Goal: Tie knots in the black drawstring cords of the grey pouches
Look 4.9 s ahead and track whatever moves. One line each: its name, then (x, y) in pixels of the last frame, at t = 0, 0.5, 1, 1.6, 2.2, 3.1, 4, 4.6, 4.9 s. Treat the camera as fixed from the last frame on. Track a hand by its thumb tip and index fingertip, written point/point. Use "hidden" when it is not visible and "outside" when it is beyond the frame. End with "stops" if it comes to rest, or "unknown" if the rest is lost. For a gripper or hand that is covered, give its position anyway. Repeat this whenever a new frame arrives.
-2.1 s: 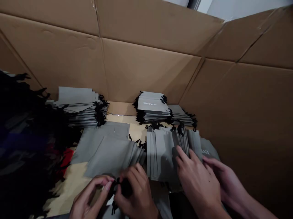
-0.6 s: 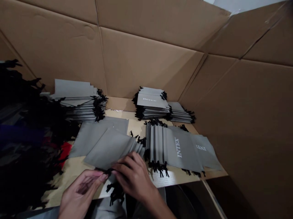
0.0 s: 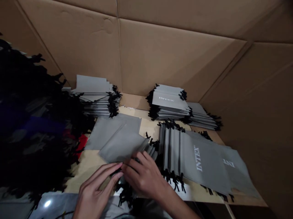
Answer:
fanned bunch of grey pouches with black drawstrings: (128, 150) (129, 151) (128, 151) (128, 152) (128, 155) stops
left hand: (119, 174)/(121, 168) (119, 174)/(121, 174) (117, 177)/(117, 182) (119, 179)/(117, 173) (121, 184)/(120, 173) (124, 181)/(123, 178) (126, 187)/(127, 185) (121, 192)/(126, 192) (117, 197)/(122, 197)
right hand: (123, 170)/(122, 169) (125, 170)/(124, 171) (128, 175)/(125, 177) (124, 177)/(123, 174) (130, 178)/(127, 173) (132, 183)/(128, 180) (134, 188)/(130, 185) (133, 191)/(128, 188) (129, 197)/(127, 190)

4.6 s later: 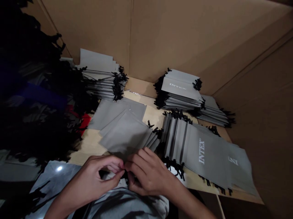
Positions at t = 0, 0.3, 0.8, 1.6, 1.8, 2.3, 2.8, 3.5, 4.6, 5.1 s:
fanned bunch of grey pouches with black drawstrings: (130, 140) (130, 140) (129, 140) (129, 135) (129, 134) (127, 135) (127, 137) (125, 138) (129, 139) (130, 134)
left hand: (120, 170)/(124, 170) (116, 174)/(120, 175) (118, 173)/(118, 173) (119, 155)/(122, 152) (116, 153)/(119, 151) (116, 156)/(121, 150) (114, 155)/(115, 158) (117, 152)/(115, 156) (127, 151)/(130, 142) (124, 148)/(131, 136)
right hand: (131, 171)/(127, 167) (127, 176)/(126, 169) (129, 169)/(125, 168) (127, 155)/(127, 158) (123, 155)/(122, 146) (123, 151)/(120, 150) (127, 154)/(123, 155) (123, 156)/(121, 160) (135, 155)/(128, 148) unknown

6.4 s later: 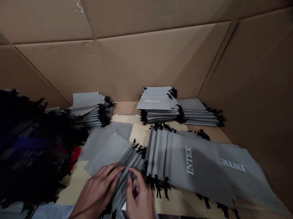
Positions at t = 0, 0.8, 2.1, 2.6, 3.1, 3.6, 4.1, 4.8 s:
fanned bunch of grey pouches with black drawstrings: (119, 162) (113, 169) (110, 166) (111, 166) (108, 165) (111, 165) (113, 163) (113, 162)
left hand: (118, 177)/(125, 169) (104, 171)/(98, 177) (105, 191)/(106, 180) (101, 184)/(111, 175) (95, 202)/(100, 199) (104, 204)/(110, 199) (105, 197)/(111, 195) (106, 202)/(110, 200)
right hand: (130, 178)/(127, 170) (124, 183)/(119, 178) (112, 181)/(106, 178) (124, 191)/(121, 193) (121, 185)/(117, 188) (118, 189)/(116, 188) (109, 203)/(105, 200) (112, 203)/(107, 201)

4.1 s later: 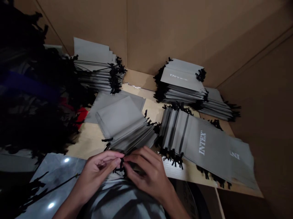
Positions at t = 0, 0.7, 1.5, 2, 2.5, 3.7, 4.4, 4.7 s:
fanned bunch of grey pouches with black drawstrings: (127, 130) (127, 129) (128, 129) (128, 129) (127, 129) (125, 125) (126, 123) (126, 123)
left hand: (119, 158)/(121, 156) (121, 162)/(122, 160) (120, 166)/(119, 162) (119, 167)/(115, 167) (118, 169)/(108, 170) (125, 150)/(113, 153) (122, 156)/(115, 153) (126, 156)/(115, 149)
right hand: (127, 164)/(123, 161) (129, 164)/(126, 162) (132, 164)/(128, 161) (132, 165)/(128, 163) (129, 167)/(126, 164) (126, 154)/(127, 154) (132, 153)/(128, 152) (132, 153)/(129, 153)

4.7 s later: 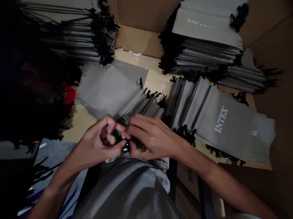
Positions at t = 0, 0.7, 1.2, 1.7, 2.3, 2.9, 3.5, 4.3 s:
fanned bunch of grey pouches with black drawstrings: (122, 103) (123, 101) (123, 103) (123, 105) (117, 117) (118, 110) stops
left hand: (125, 141)/(110, 135) (123, 132)/(103, 133) (125, 142)/(117, 134) (124, 138)/(107, 133) (127, 147)/(119, 137) (108, 140)/(110, 133) (114, 141)/(121, 135) (111, 137)/(112, 132)
right hand: (133, 139)/(128, 138) (123, 134)/(124, 135) (133, 140)/(130, 140) (126, 140)/(126, 140) (127, 143)/(121, 140) (121, 136)/(118, 133) (122, 136)/(118, 134) (123, 135)/(115, 134)

